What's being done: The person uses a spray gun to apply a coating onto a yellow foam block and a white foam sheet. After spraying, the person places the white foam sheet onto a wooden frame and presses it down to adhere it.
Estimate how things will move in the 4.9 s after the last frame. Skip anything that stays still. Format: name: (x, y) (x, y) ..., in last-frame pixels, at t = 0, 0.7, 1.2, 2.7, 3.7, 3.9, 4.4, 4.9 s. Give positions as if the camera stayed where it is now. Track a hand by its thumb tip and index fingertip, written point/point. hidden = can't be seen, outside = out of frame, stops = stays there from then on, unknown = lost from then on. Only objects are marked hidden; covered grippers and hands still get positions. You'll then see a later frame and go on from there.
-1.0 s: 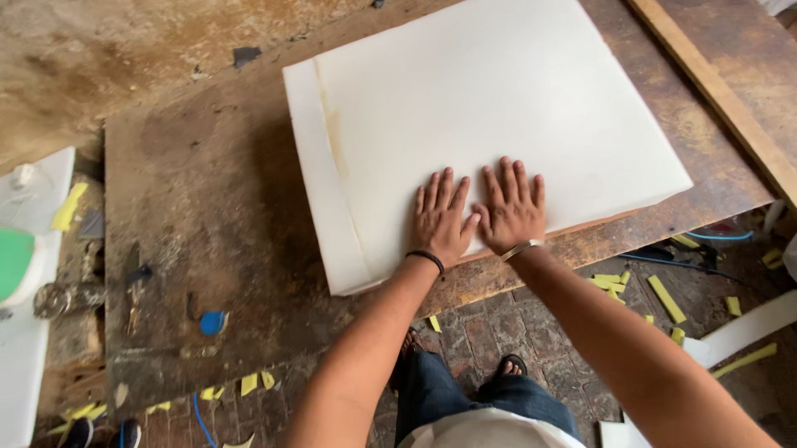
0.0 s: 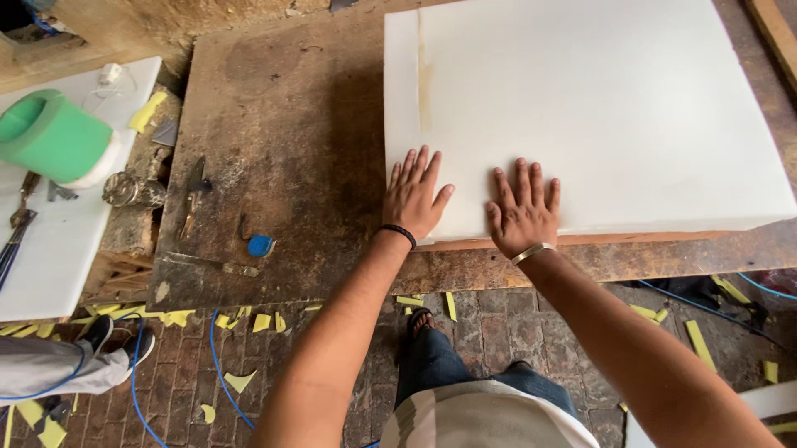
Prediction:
white foam sheet on wooden frame: (575, 118) (575, 118) (575, 118) (559, 145) (647, 148) (653, 151) (647, 148) (641, 149)
left hand: (453, 190)/(439, 155) (425, 207)/(401, 169) (415, 202)/(399, 165) (409, 51)/(391, 51) (483, 210)/(456, 173) (540, 220)/(531, 173) (539, 227)/(532, 180) (510, 164)/(492, 136)
right hand: (490, 198)/(500, 164) (456, 215)/(460, 176) (424, 228)/(423, 187) (440, 129)/(487, 105) (571, 224)/(615, 189) (557, 232)/(596, 200) (554, 231)/(594, 200) (570, 265)/(614, 243)

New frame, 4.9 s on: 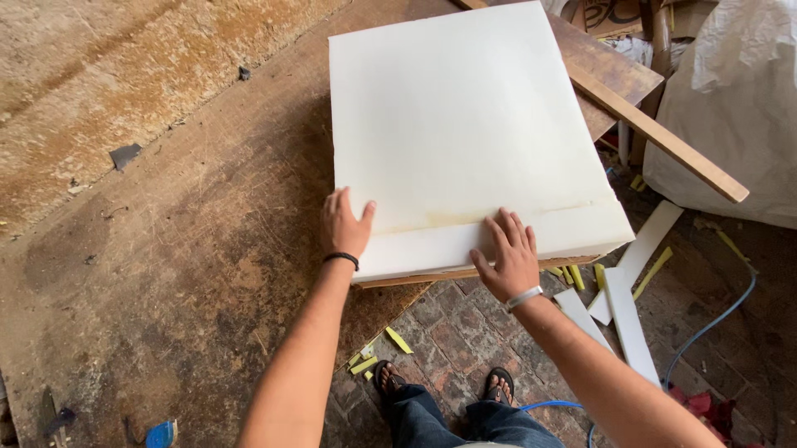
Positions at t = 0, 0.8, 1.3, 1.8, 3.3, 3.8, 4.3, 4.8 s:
white foam sheet on wooden frame: (461, 134) (443, 183) (404, 183) (416, 169) (427, 165) (435, 174) (360, 172) (365, 164)
left hand: (377, 201)/(351, 187) (355, 271)/(364, 289) (486, 282)/(486, 278) (461, 249)/(442, 213) (335, 272)/(295, 249) (314, 270)/(304, 285) (502, 324)/(506, 313) (396, 260)/(379, 230)
right hand: (469, 249)/(487, 213) (510, 298)/(511, 252) (478, 206)/(486, 175) (461, 225)/(475, 184) (447, 268)/(475, 207) (469, 279)/(442, 235) (447, 175)/(443, 159) (392, 256)/(391, 216)

